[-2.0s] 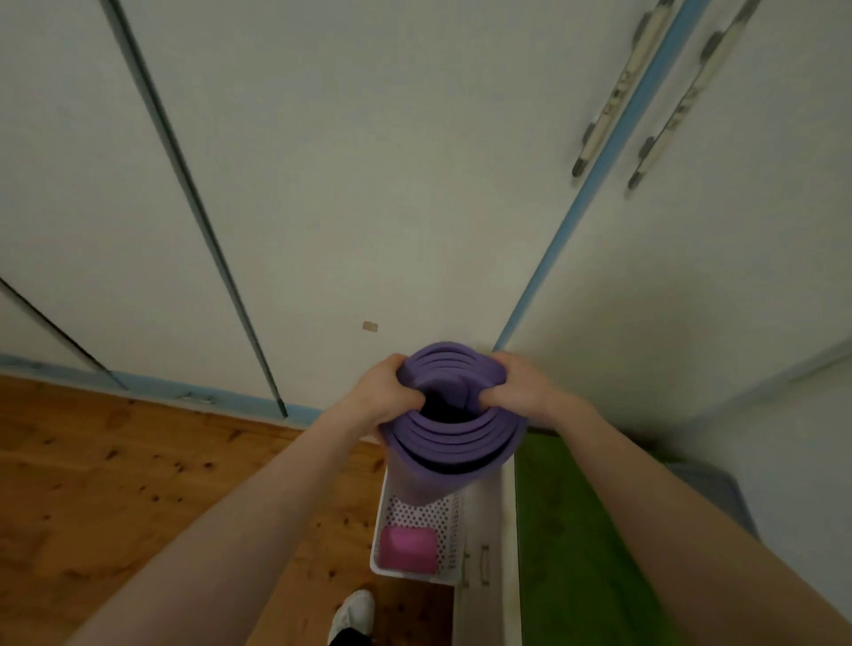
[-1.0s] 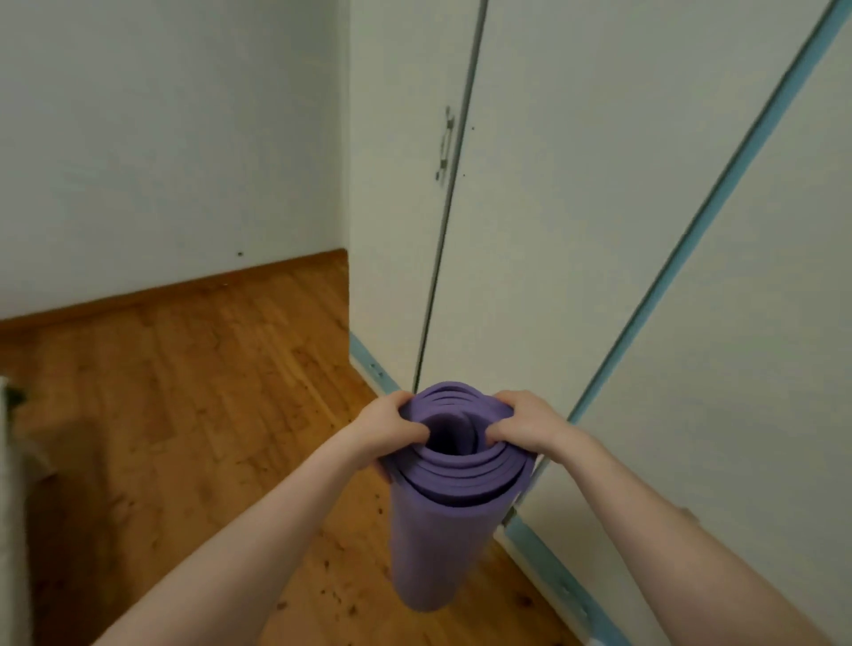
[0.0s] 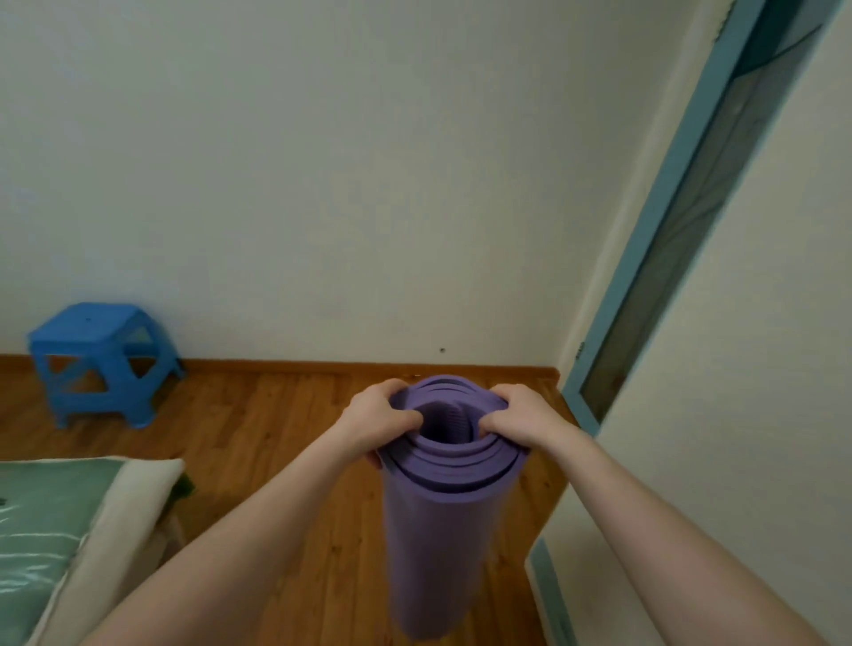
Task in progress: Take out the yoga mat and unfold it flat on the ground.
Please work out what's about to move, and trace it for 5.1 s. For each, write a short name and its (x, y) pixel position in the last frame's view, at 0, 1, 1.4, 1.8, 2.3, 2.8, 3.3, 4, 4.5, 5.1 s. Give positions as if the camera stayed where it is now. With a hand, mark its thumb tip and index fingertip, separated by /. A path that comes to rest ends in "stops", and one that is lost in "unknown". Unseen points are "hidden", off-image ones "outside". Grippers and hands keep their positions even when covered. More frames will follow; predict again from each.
purple yoga mat: (443, 503) (385, 279) (332, 277) (291, 286) (278, 313) (311, 336) (335, 369) (346, 383) stops
left hand: (419, 416)/(412, 383) (366, 264)/(352, 259) (315, 269)/(302, 266) (276, 285)/(261, 282) (281, 317)/(268, 315) (330, 343)/(307, 338) (372, 371)/(356, 374) (382, 388)/(363, 387) (382, 389)/(365, 386) (363, 392)/(348, 397)
right hand: (475, 427)/(473, 412) (387, 260)/(382, 258) (333, 264)/(325, 264) (289, 276)/(274, 274) (285, 308)/(272, 306) (327, 330)/(315, 328) (372, 368)/(359, 365) (381, 390)/(369, 383) (375, 369)/(368, 365) (367, 390)/(362, 391)

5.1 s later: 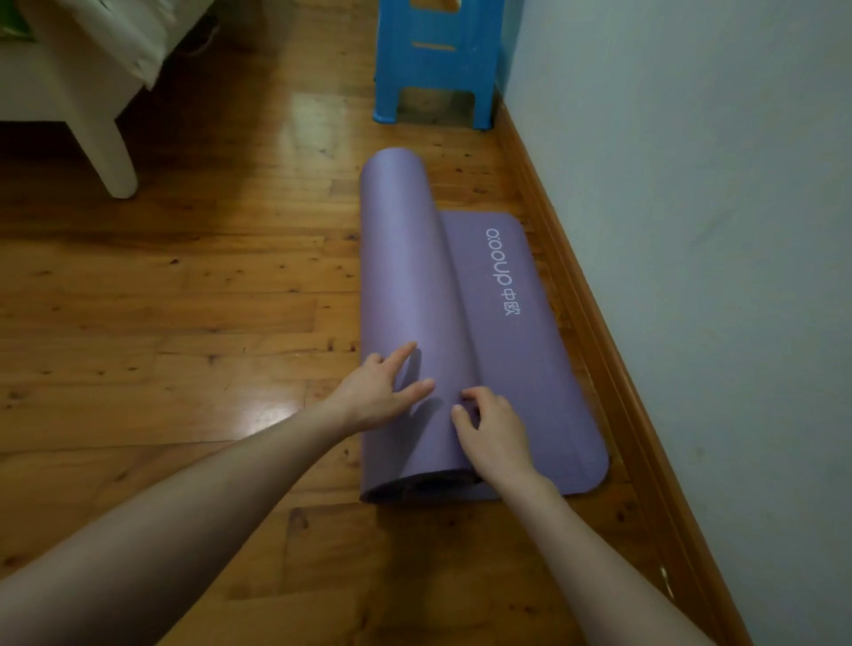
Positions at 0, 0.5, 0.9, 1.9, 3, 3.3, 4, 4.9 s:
purple yoga mat: (453, 326) (423, 335) (370, 328) (305, 321) (269, 287) (248, 291) (229, 297) (178, 282)
left hand: (432, 383)/(410, 339) (344, 410)/(331, 361) (303, 375)/(288, 352) (215, 395)/(200, 349) (111, 333)/(133, 355) (111, 359)/(117, 364) (61, 338)/(57, 365) outside
right hand: (456, 402)/(462, 391) (361, 418)/(423, 371) (323, 394)/(356, 362) (211, 377)/(277, 341) (106, 367)/(132, 326) (130, 342)/(134, 337) (84, 344)/(118, 322) outside

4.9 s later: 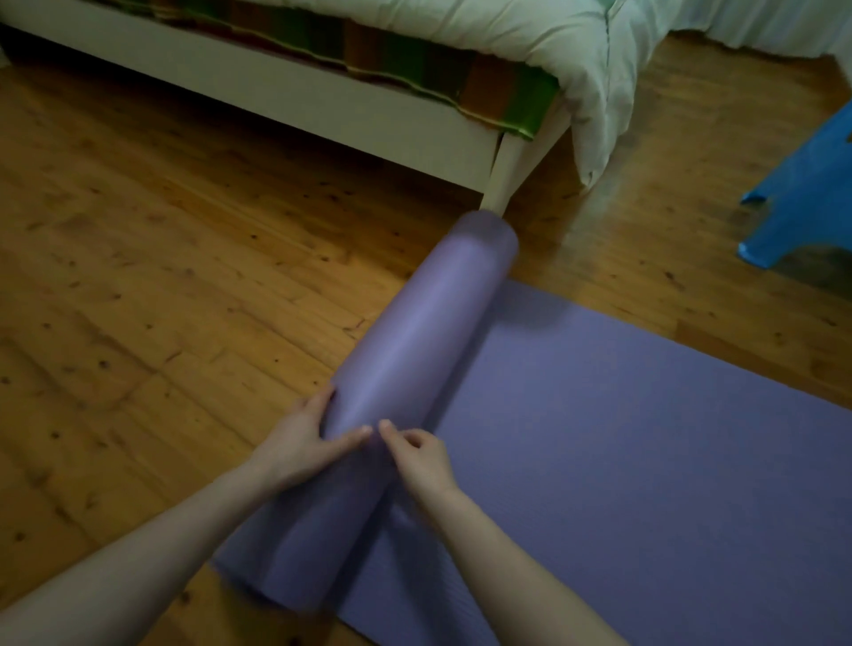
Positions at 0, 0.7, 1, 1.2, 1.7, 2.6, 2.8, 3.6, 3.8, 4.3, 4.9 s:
purple yoga mat: (572, 453) (470, 391) (434, 375) (400, 362) (361, 333) (294, 306) (276, 300) (233, 267) (223, 262) (190, 253) (212, 266)
left hand: (364, 430)/(331, 382) (246, 417)/(222, 346) (203, 402)/(196, 332) (154, 376)/(93, 352) (49, 336)/(9, 363) (27, 321)/(21, 281) (8, 321)/(0, 274) outside outside outside outside
right hand: (377, 425)/(378, 445) (296, 344)/(304, 356) (243, 336)/(252, 371) (224, 320)/(243, 362) (189, 301)/(207, 320) (68, 273)/(101, 303) (33, 265)/(57, 304) (20, 215)/(33, 249) outside/(3, 225) outside/(6, 213) outside/(18, 229)

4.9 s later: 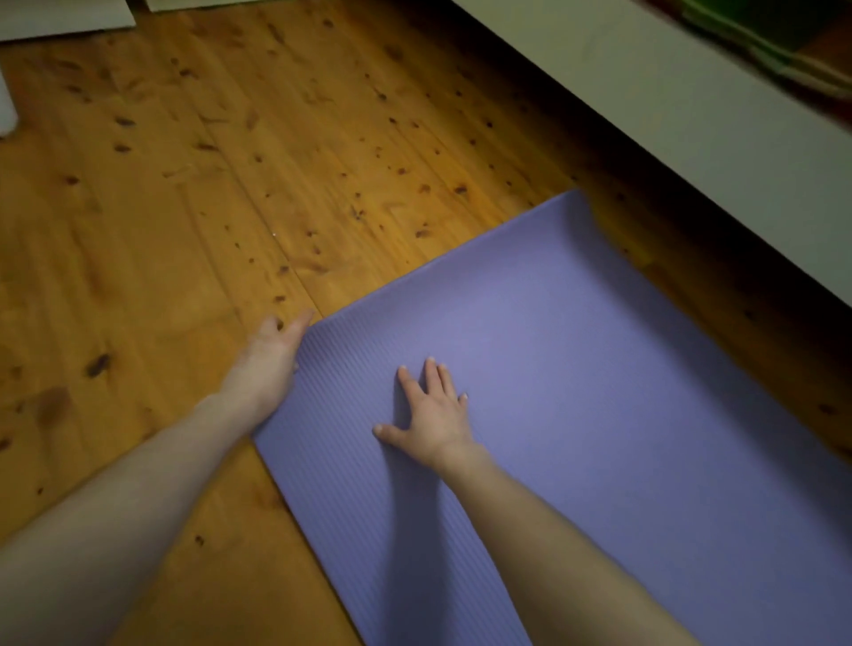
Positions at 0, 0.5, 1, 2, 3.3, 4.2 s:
purple yoga mat: (572, 440) (559, 437) (522, 420) stops
left hand: (286, 358)/(307, 307) (351, 421)/(345, 346) (411, 368)/(393, 313) (478, 297)/(458, 274) (353, 398)/(345, 349) (311, 433)/(287, 374)
right hand: (376, 427)/(401, 364) (379, 437)/(401, 369) (478, 339)/(501, 310) (500, 222)/(535, 207) (474, 331)/(493, 308) (358, 439)/(369, 385)

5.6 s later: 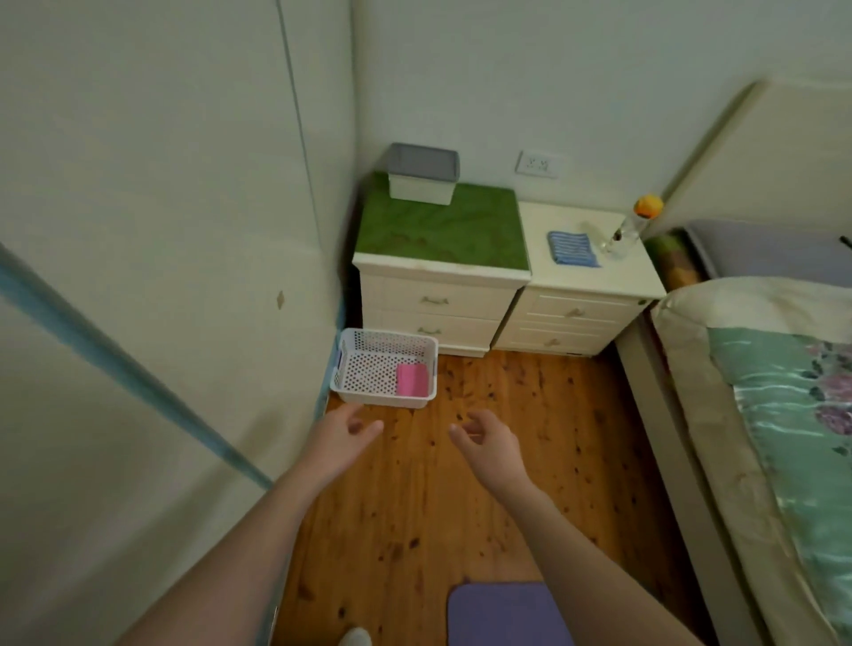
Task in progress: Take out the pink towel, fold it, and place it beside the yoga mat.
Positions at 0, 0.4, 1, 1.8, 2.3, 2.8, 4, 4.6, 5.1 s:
pink towel: (413, 380) (413, 380) (413, 380) (409, 386) (407, 384) (407, 359) (469, 146) (435, 73) (375, 107)
left hand: (383, 419)/(364, 397) (397, 338)/(387, 331) (397, 363)/(395, 363) (399, 383)/(397, 377) (408, 381)/(400, 370) (407, 360)/(406, 354) (486, 158)/(482, 153) (420, 51)/(419, 48) (354, 57)/(355, 66)
right hand: (450, 423)/(465, 407) (454, 339)/(458, 338) (422, 356)/(421, 356) (419, 369)/(419, 370) (409, 373)/(409, 373) (413, 357)/(414, 354) (475, 146)/(471, 153) (444, 77)/(450, 71) (389, 115)/(379, 119)

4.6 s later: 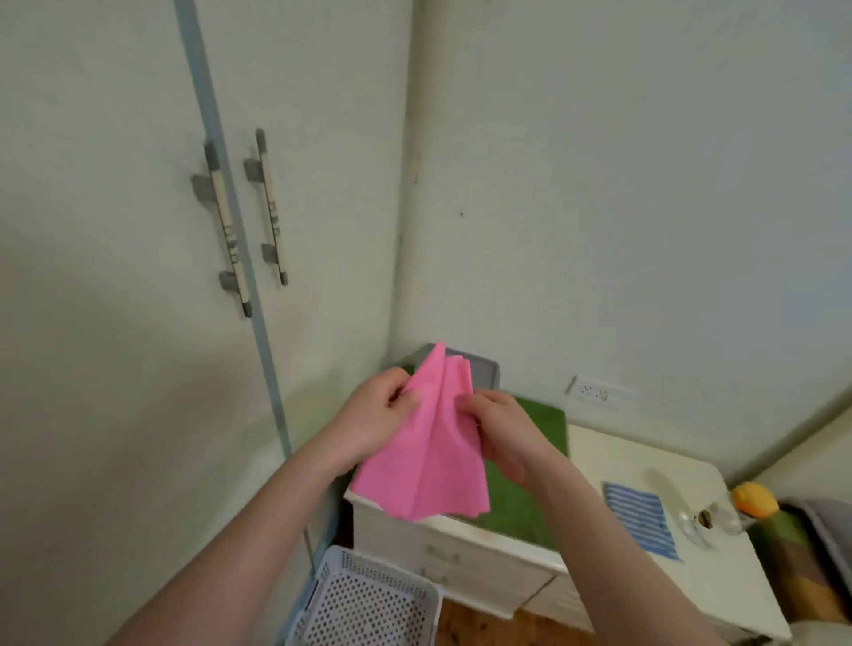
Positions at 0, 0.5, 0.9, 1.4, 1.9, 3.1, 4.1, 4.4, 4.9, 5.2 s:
pink towel: (429, 446) (275, 575) outside hidden hidden hidden hidden hidden hidden hidden
left hand: (420, 389)/(413, 403) (274, 489)/(267, 510) outside unknown
right hand: (456, 406)/(460, 414) (347, 504)/(337, 492) outside unknown

